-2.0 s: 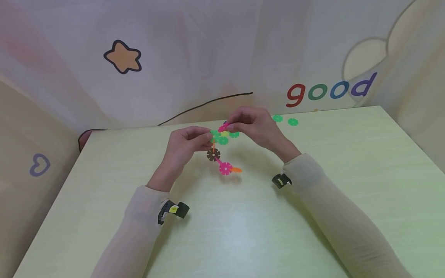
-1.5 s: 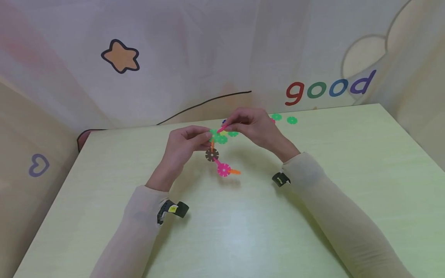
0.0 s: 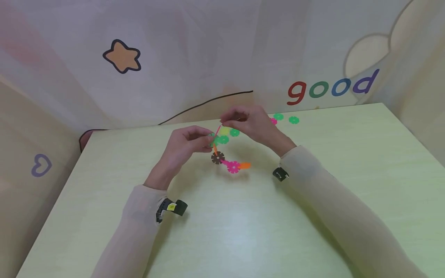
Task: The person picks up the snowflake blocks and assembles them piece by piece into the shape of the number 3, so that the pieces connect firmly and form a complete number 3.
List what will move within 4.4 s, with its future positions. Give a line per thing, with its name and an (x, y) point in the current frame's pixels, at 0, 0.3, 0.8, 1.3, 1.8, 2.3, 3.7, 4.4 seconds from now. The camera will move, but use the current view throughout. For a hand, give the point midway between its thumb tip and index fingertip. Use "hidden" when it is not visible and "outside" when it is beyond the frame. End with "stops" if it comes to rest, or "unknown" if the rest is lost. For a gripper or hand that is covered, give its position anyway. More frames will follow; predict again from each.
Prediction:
green snowflake block: (224, 140) (224, 140) (224, 140) (225, 140) (226, 125) (226, 122) (225, 123) (223, 125)
right hand: (225, 126) (225, 129) (224, 137) (227, 139) (230, 125) (231, 122) (230, 123) (228, 125)

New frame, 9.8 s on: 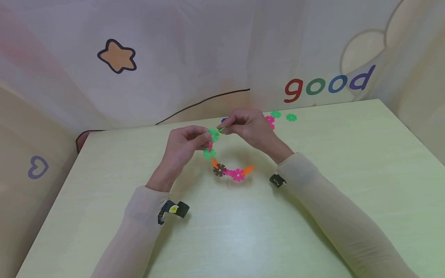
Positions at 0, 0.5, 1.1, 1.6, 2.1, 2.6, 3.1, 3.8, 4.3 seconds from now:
green snowflake block: (222, 129) (220, 130) (215, 130) stops
yellow snowflake block: (221, 132) (221, 132) (221, 132) (221, 132) (221, 132) (221, 130) (223, 122) stops
right hand: (225, 131) (223, 132) (221, 127) (224, 123) (223, 130) (225, 131) (228, 123) stops

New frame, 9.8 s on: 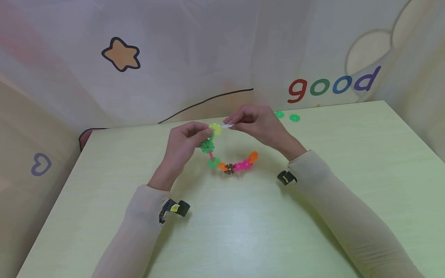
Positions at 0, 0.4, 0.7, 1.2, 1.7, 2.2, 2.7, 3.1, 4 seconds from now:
orange snowflake block: hidden hidden hidden hidden (242, 123) (242, 123) (241, 123) (242, 124) (233, 115)
right hand: (232, 128) (230, 130) (229, 131) (227, 132) (238, 115) (241, 119) (242, 125) (243, 126) (238, 115)

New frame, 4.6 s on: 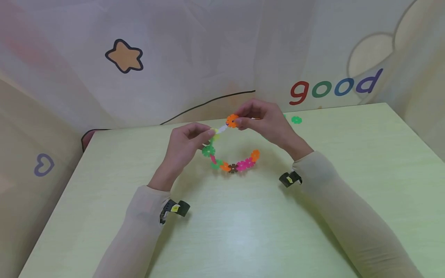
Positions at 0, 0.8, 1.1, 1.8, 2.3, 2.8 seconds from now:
multicolored snowflake block chain: (233, 168) (231, 170) (230, 170) (225, 171) (221, 164) (220, 165)
pink snowflake block: (213, 159) (212, 160) (211, 160) (208, 159) (206, 151) (205, 149)
green snowflake block: (209, 151) (208, 151) (206, 151) (205, 150) (205, 143) (204, 142)

